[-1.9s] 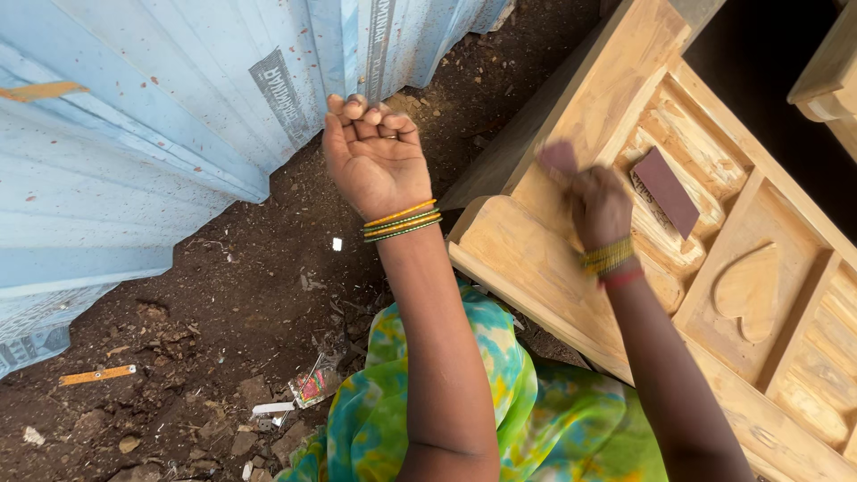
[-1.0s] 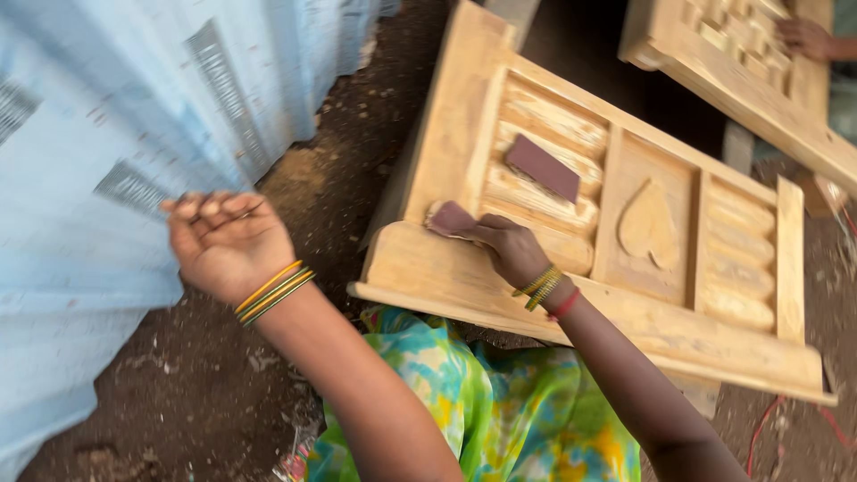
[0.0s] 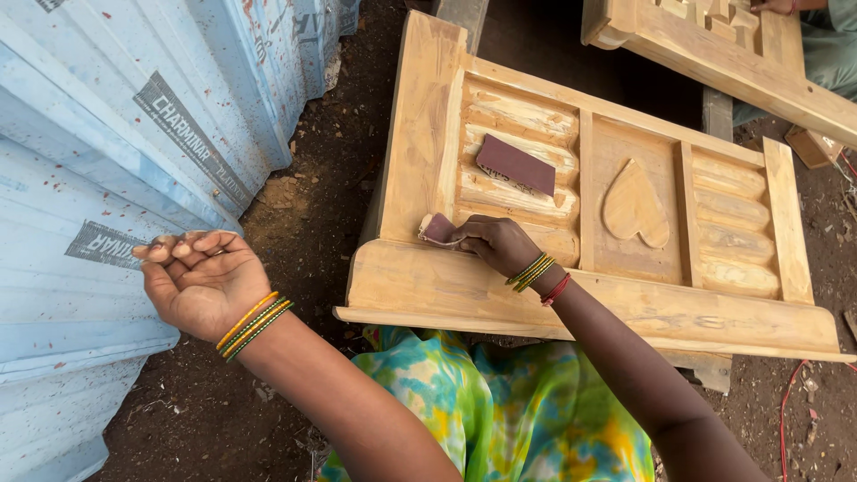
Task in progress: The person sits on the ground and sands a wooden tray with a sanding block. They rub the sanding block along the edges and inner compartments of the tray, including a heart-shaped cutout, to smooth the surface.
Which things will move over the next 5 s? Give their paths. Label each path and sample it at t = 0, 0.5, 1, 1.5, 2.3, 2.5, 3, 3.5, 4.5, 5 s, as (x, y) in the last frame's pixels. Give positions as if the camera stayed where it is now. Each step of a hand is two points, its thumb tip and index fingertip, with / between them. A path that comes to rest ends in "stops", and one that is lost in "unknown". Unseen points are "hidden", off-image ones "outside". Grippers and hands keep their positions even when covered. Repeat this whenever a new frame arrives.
small folded maroon sandpaper piece: (438, 230) (402, 242) (396, 87) (396, 91) (386, 189) (383, 192) (382, 201) (390, 199) (409, 64) (396, 87)
left hand: (143, 257)/(145, 255) (166, 233)/(171, 228) (169, 233)/(179, 230) (168, 233)/(172, 222) (132, 255)/(132, 239) (131, 255)/(132, 240) (131, 250)/(133, 233) (126, 253)/(128, 233) (123, 246)/(127, 234) (159, 235)/(159, 222)
right hand: (460, 245)/(450, 237) (432, 255)/(417, 250) (418, 114)/(401, 108) (424, 111)/(401, 105) (396, 163)/(388, 181) (401, 164)/(385, 191) (395, 168)/(382, 192) (403, 180)/(392, 203) (422, 45)/(406, 58) (457, 71)/(419, 67)

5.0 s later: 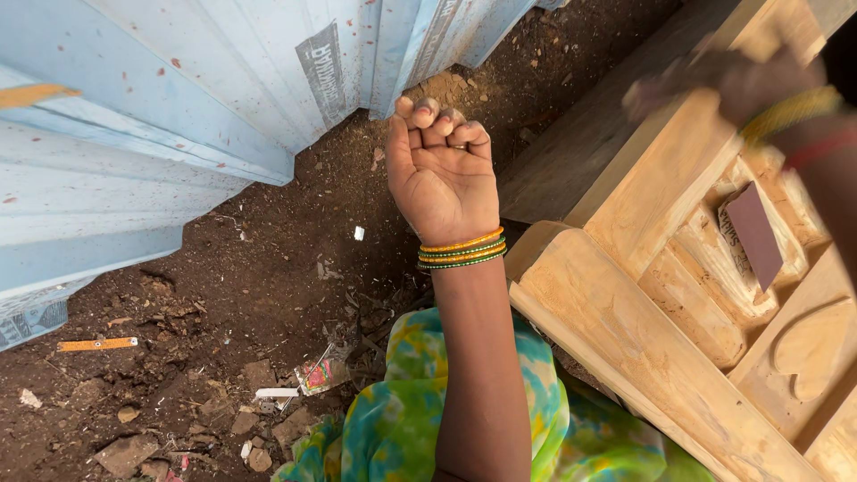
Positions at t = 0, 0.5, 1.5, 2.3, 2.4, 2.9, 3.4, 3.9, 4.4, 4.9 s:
small folded maroon sandpaper piece: (647, 96) (666, 90) (628, 200) (626, 128) (672, 69) (679, 112) (761, 66) (776, 83) (708, 132) (710, 116)
left hand: (394, 122)/(404, 111) (390, 115)/(402, 108) (391, 117)/(402, 114) (365, 110)/(374, 111) (370, 112)/(380, 113) (376, 112)/(386, 115) (372, 111)/(382, 114) (386, 108)/(396, 113) (407, 107)/(419, 112) (403, 108)/(419, 114)
right hand: (731, 123)/(689, 92) (634, 117)/(595, 95) (652, 227)/(647, 186) (605, 179)/(646, 122) (637, 125)/(683, 71) (636, 147)/(698, 111) (697, 85)/(759, 71) (745, 80)/(798, 81) (691, 171)/(720, 128) (703, 135)/(702, 116)

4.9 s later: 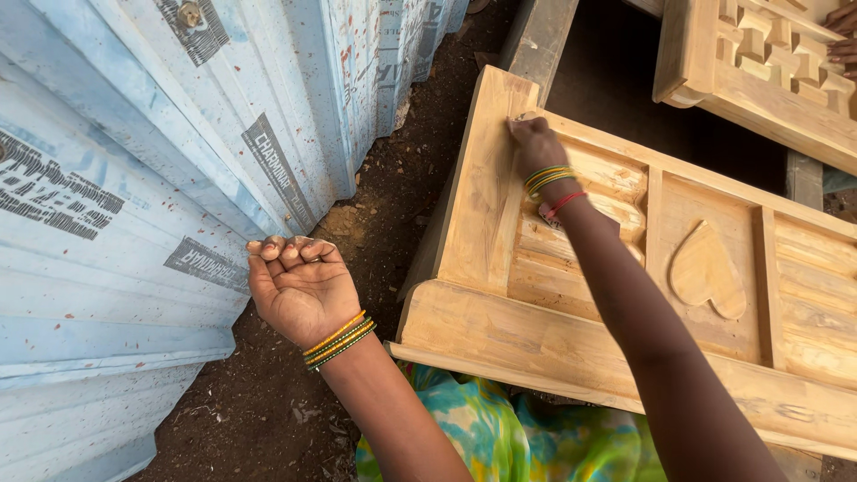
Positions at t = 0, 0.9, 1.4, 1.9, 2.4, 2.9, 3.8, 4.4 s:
small folded maroon sandpaper piece: (522, 122) (553, 88) (556, 57) (517, 169) (536, 98) (526, 82) (441, 232) (434, 248)
left hand: (250, 250)/(259, 249) (267, 243)/(273, 242) (264, 243)/(271, 242) (259, 247)/(269, 244) (264, 241)/(275, 238) (266, 232)/(275, 231) (285, 230)/(297, 231) (401, 259)/(393, 258)
right hand: (526, 136)/(518, 124) (537, 96)/(537, 84) (542, 56)/(543, 60) (525, 180)/(505, 155) (535, 97)/(532, 85) (523, 98)/(512, 92) (474, 249)/(447, 241) (453, 268)/(431, 258)

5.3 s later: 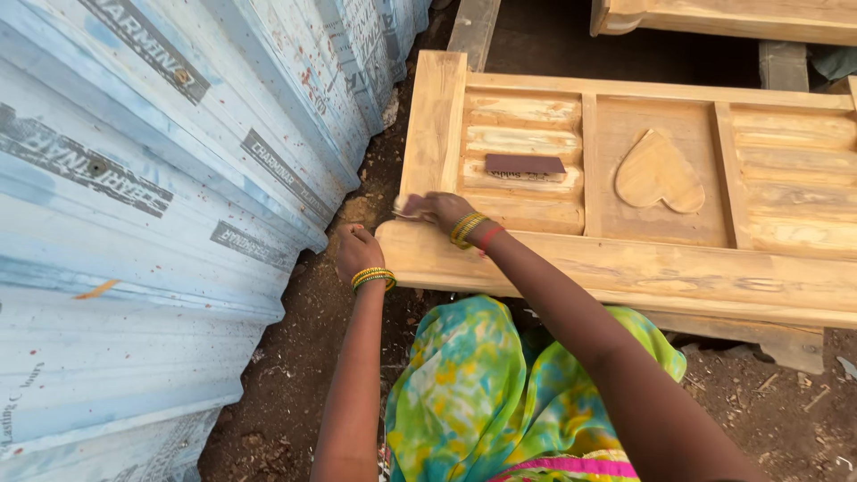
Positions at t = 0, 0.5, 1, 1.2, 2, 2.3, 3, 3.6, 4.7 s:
small folded maroon sandpaper piece: (412, 206) (390, 208) (393, 207) (443, 216) (453, 209) (482, 214) (493, 219) (498, 218) (563, 221)
left hand: (358, 228)/(356, 229) (359, 227)/(357, 230) (365, 228)/(364, 231) (365, 230)/(364, 231) (366, 223)/(365, 228) (368, 224)/(365, 229) (371, 226)/(370, 235) stops
right hand: (421, 216)/(408, 208) (401, 217)/(389, 207) (412, 214)/(398, 210) (454, 222)/(448, 217) (465, 215)/(454, 209) (499, 221)/(491, 218) (510, 224)/(497, 222) (515, 223)/(497, 224) (580, 225)/(574, 220)

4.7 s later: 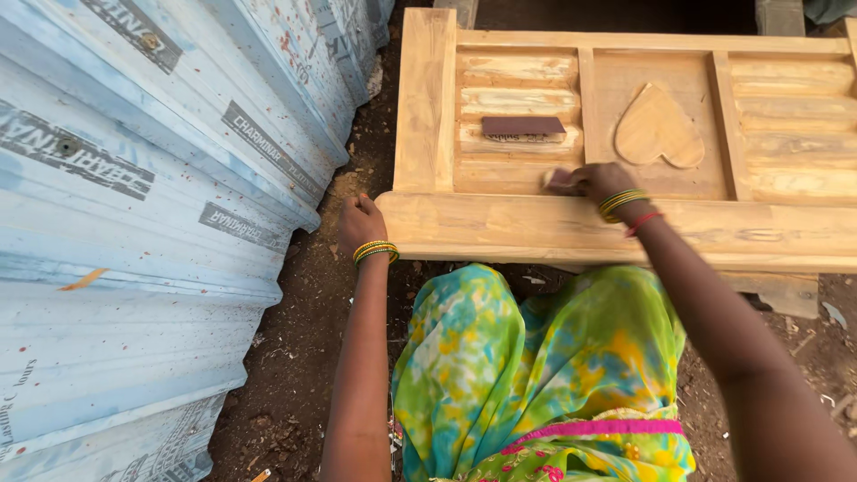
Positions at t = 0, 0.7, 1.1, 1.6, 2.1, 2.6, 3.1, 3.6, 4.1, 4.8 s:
small folded maroon sandpaper piece: (560, 181) (504, 183) (529, 189) (467, 185) (468, 186) (533, 188) (483, 185) (450, 185) (473, 187) (464, 189)
right hand: (578, 184)/(571, 179) (514, 186)/(503, 188) (543, 192)/(534, 189) (481, 183)/(475, 181) (486, 192)/(481, 187) (545, 182)/(538, 186) (499, 188)/(494, 190) (474, 187)/(467, 187) (492, 188)/(490, 191) (481, 187)/(476, 195)

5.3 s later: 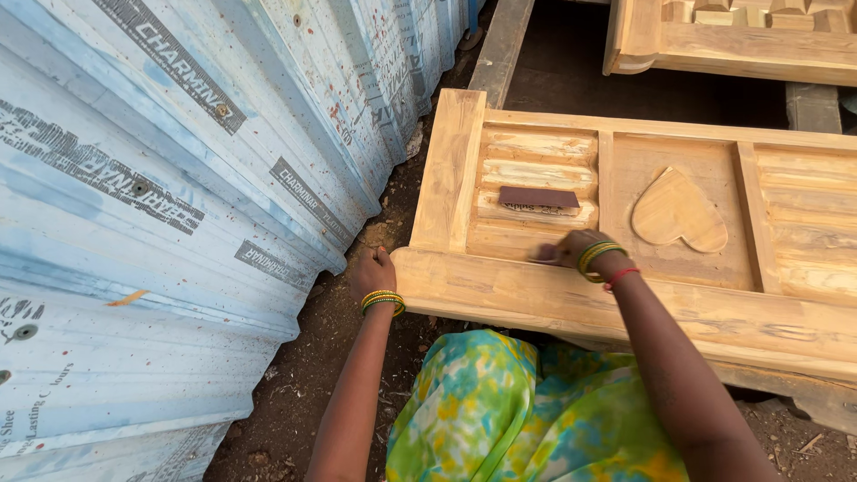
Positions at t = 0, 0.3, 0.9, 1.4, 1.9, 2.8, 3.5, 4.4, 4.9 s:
small folded maroon sandpaper piece: (546, 253) (478, 244) (483, 244) (495, 243) (635, 231) (600, 219) (602, 223) (603, 224) (609, 221)
right hand: (555, 258)/(555, 261) (498, 247)/(495, 251) (499, 244)/(495, 244) (514, 246)/(505, 249) (623, 232)/(648, 239) (596, 229)/(596, 221) (598, 238)/(605, 230) stops

